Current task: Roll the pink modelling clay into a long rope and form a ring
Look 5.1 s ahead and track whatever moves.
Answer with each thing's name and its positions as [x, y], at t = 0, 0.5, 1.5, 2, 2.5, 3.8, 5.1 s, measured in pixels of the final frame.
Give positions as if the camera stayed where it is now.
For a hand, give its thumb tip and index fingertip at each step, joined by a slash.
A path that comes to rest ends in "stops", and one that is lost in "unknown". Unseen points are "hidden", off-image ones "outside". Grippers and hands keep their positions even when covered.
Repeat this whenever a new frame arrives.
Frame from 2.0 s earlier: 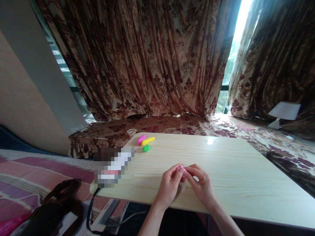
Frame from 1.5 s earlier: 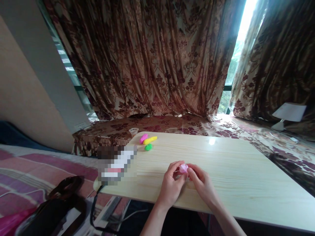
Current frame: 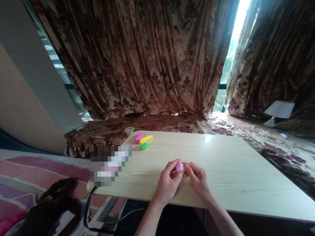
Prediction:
left hand: [183, 171]/[182, 159] [180, 166]/[184, 166] [176, 165]/[178, 159] [176, 165]/[178, 160] [179, 166]/[181, 161] [180, 167]/[184, 161] [183, 169]/[186, 165]
right hand: [186, 167]/[180, 166] [184, 169]/[182, 170] [184, 171]/[181, 163] [182, 172]/[179, 167] [183, 170]/[178, 166] [186, 168]/[181, 166] [186, 167]/[183, 172]

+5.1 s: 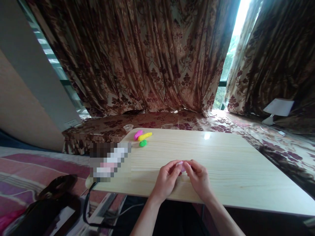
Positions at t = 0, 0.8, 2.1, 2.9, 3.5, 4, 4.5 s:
left hand: [182, 166]/[185, 161] [181, 164]/[183, 168] [179, 164]/[182, 162] [177, 163]/[180, 157] [178, 165]/[178, 157] [181, 166]/[183, 163] [174, 161]/[176, 156]
right hand: [185, 164]/[182, 168] [187, 163]/[181, 162] [184, 165]/[182, 157] [184, 163]/[182, 158] [184, 162]/[182, 157] [187, 162]/[182, 161] [183, 167]/[179, 158]

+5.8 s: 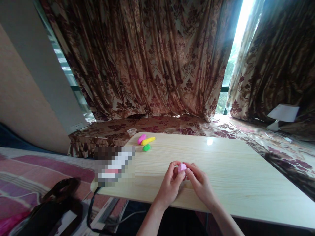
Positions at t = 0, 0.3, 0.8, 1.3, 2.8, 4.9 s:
left hand: [184, 172]/[184, 164] [184, 172]/[187, 166] [183, 169]/[187, 166] [184, 170]/[185, 165] [182, 169]/[181, 161] [175, 152]/[185, 149]
right hand: [187, 171]/[182, 165] [187, 170]/[185, 173] [186, 170]/[184, 173] [191, 167]/[189, 172] [183, 176]/[181, 166] [183, 164]/[179, 150]

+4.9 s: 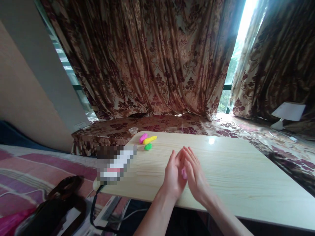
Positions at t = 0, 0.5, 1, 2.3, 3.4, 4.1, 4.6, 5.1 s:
light pink clay lump: [184, 173] hidden hidden [170, 175] [175, 172] [187, 168] [194, 166] hidden
green clay lump: [148, 147] [148, 147] [148, 147] [148, 147] [148, 147] [148, 147] [148, 147] [164, 149]
left hand: [177, 151]/[186, 148] [168, 149]/[178, 142] [173, 153]/[181, 145] [165, 150]/[175, 143] [175, 157]/[180, 165] [172, 156]/[180, 149] [166, 144]/[167, 141] [162, 147]/[165, 148]
right hand: [185, 164]/[181, 149] [166, 179]/[162, 158] [173, 162]/[171, 144] [172, 180]/[167, 160] [190, 168]/[183, 161] [172, 167]/[171, 150] [196, 153]/[189, 156] [200, 157]/[204, 167]

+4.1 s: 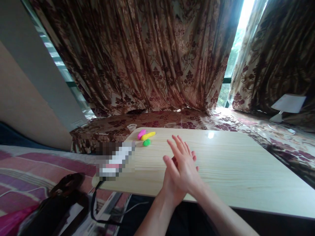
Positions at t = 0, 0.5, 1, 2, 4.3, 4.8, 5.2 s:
light pink clay lump: [185, 164] [193, 161] hidden hidden [199, 160] stops
green clay lump: [147, 142] [147, 142] [161, 145] hidden hidden hidden hidden
left hand: [170, 152]/[178, 145] [163, 140]/[164, 137] [159, 143]/[163, 145] unknown
right hand: [169, 163]/[169, 146] [195, 149]/[188, 151] [198, 153]/[202, 162] unknown

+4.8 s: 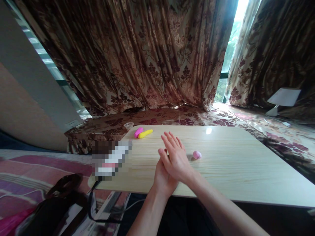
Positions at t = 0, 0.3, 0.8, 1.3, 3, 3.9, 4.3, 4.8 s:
light pink clay lump: [197, 155] [197, 155] [197, 155] [197, 155] [197, 155] [197, 155] [195, 155] [190, 157]
green clay lump: hidden hidden [170, 163] [159, 170] hidden [168, 168] [171, 159] [166, 164]
left hand: [166, 149]/[173, 140] [164, 149]/[173, 140] [164, 149]/[172, 141] [157, 146]/[166, 137] [166, 153]/[174, 144] [168, 160]/[171, 159] [169, 156]/[171, 149] [168, 153]/[169, 154]
right hand: [163, 158]/[161, 143] [163, 164]/[160, 146] [168, 161]/[164, 146] [164, 172]/[157, 153] [163, 163]/[161, 145] [200, 151]/[196, 144] [194, 157]/[191, 149] [187, 148]/[185, 148]

